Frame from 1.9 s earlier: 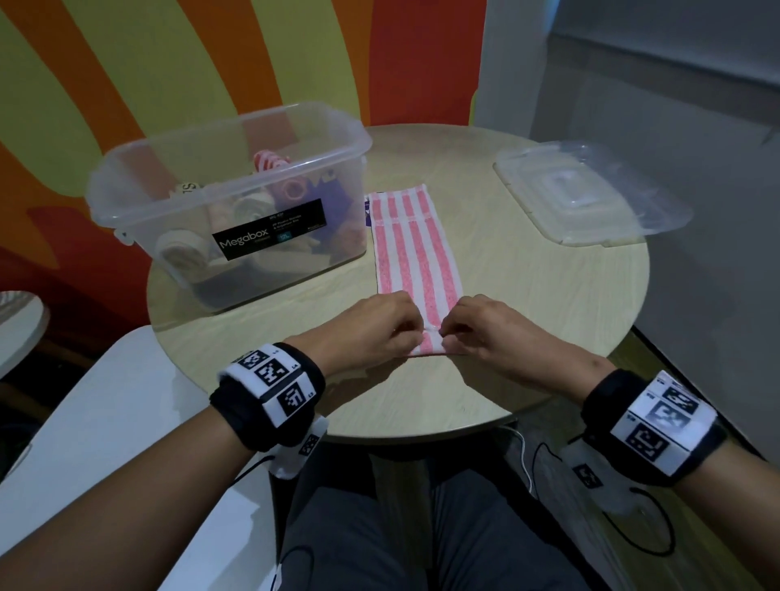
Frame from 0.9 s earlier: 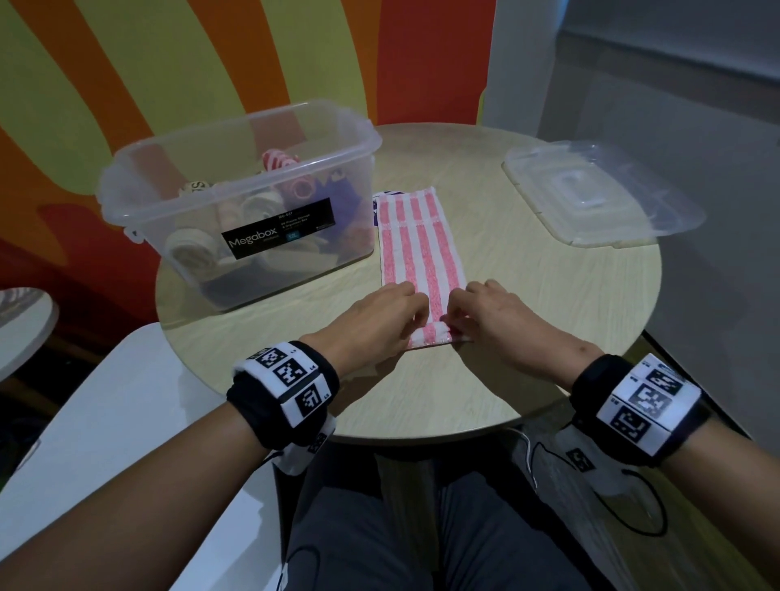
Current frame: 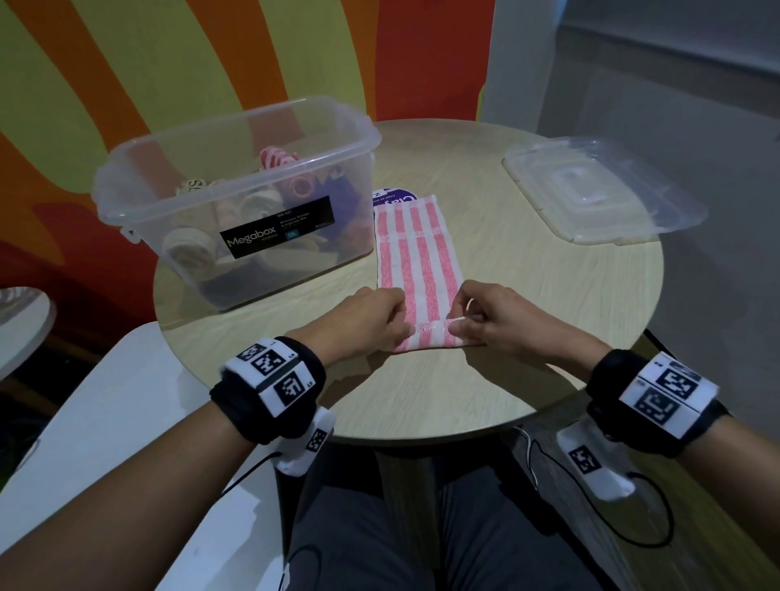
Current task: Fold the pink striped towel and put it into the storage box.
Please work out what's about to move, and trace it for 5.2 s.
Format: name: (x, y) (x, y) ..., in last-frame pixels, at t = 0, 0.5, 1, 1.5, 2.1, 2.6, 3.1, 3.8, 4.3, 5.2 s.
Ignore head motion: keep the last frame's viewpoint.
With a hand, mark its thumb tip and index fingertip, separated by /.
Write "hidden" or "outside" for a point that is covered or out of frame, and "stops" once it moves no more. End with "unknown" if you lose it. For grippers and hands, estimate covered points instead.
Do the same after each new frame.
pink and white striped towel: (418, 273) (415, 269) (412, 267) (411, 270) (412, 271) (411, 276) (408, 282) (411, 279) (413, 290) (416, 296)
left hand: (411, 326)/(398, 327) (412, 339)/(396, 334) (408, 323)/(391, 330) (390, 316)/(373, 331) (408, 317)/(397, 323) (395, 340)/(384, 334) (389, 322)/(378, 330) (406, 327)/(390, 326) (395, 325)/(372, 338) (400, 338)/(397, 331)
right hand: (451, 324)/(460, 322) (443, 338)/(446, 335) (437, 320)/(438, 329) (442, 312)/(453, 320) (438, 327)/(439, 320) (437, 324)/(462, 329) (424, 327)/(441, 334) (430, 327)/(434, 323) (437, 324)/(465, 329) (446, 342)/(445, 341)

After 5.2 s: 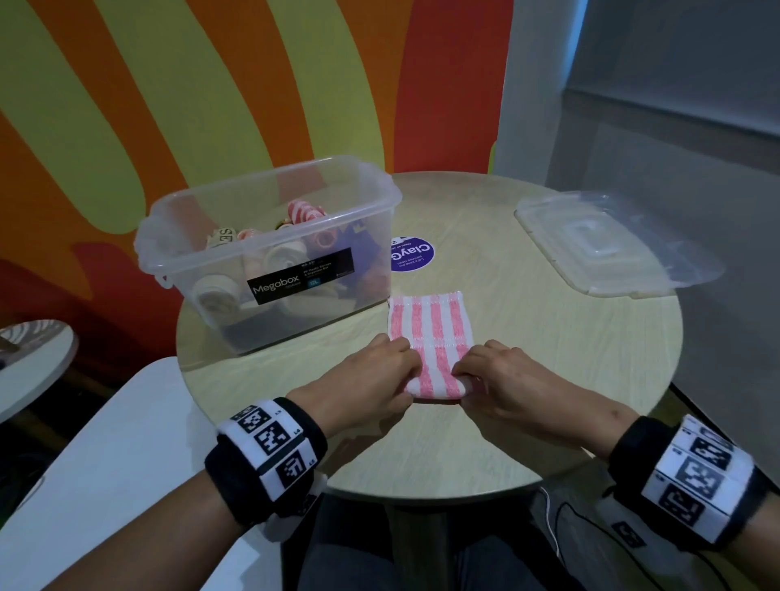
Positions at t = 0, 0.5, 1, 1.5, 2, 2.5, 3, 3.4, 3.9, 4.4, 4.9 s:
pink and white striped towel: (433, 346) (433, 350) (431, 349) (428, 355) (420, 351) (418, 353) (420, 353) (422, 360) (428, 344) (421, 348) (372, 277)
left hand: (416, 388)/(413, 381) (411, 367)/(398, 361) (409, 379)/(403, 375) (406, 356)/(403, 354) (415, 378)/(399, 371) (403, 380)/(391, 362) (401, 348)/(390, 347) (396, 356)/(400, 350) (407, 330)/(398, 335) (412, 352)/(411, 340) (341, 283)/(352, 271)
right hand: (463, 395)/(462, 393) (454, 365)/(488, 380) (448, 389)/(454, 378) (448, 354)/(457, 359) (428, 376)/(433, 355) (433, 363)/(441, 358) (438, 342)/(439, 334) (432, 377)/(451, 364) (441, 331)/(445, 332) (435, 344)/(445, 352) (379, 285)/(405, 299)

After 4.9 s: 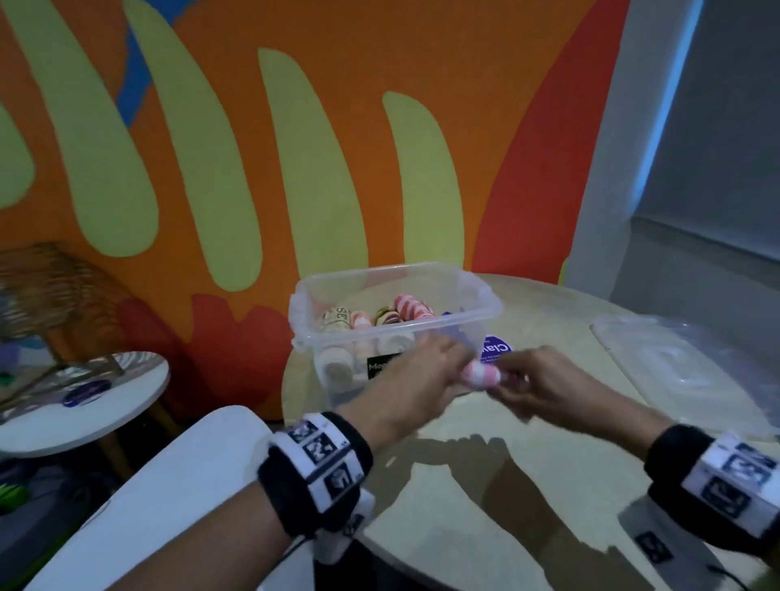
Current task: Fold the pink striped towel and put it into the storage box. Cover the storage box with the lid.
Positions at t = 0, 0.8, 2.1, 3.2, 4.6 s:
pink and white striped towel: (479, 374) (434, 288) (475, 307) (475, 307) hidden
clear plastic box lid: (695, 375) (695, 375) (695, 375) (691, 378) (393, 269)
left hand: (462, 378)/(469, 368) (413, 303)/(427, 296) (523, 275)/(519, 280) (620, 372)/(611, 372) (309, 264)/(289, 276)
right hand: (492, 384)/(517, 401) (439, 287)/(448, 286) (542, 289)/(541, 291) outside (483, 267)/(491, 279)

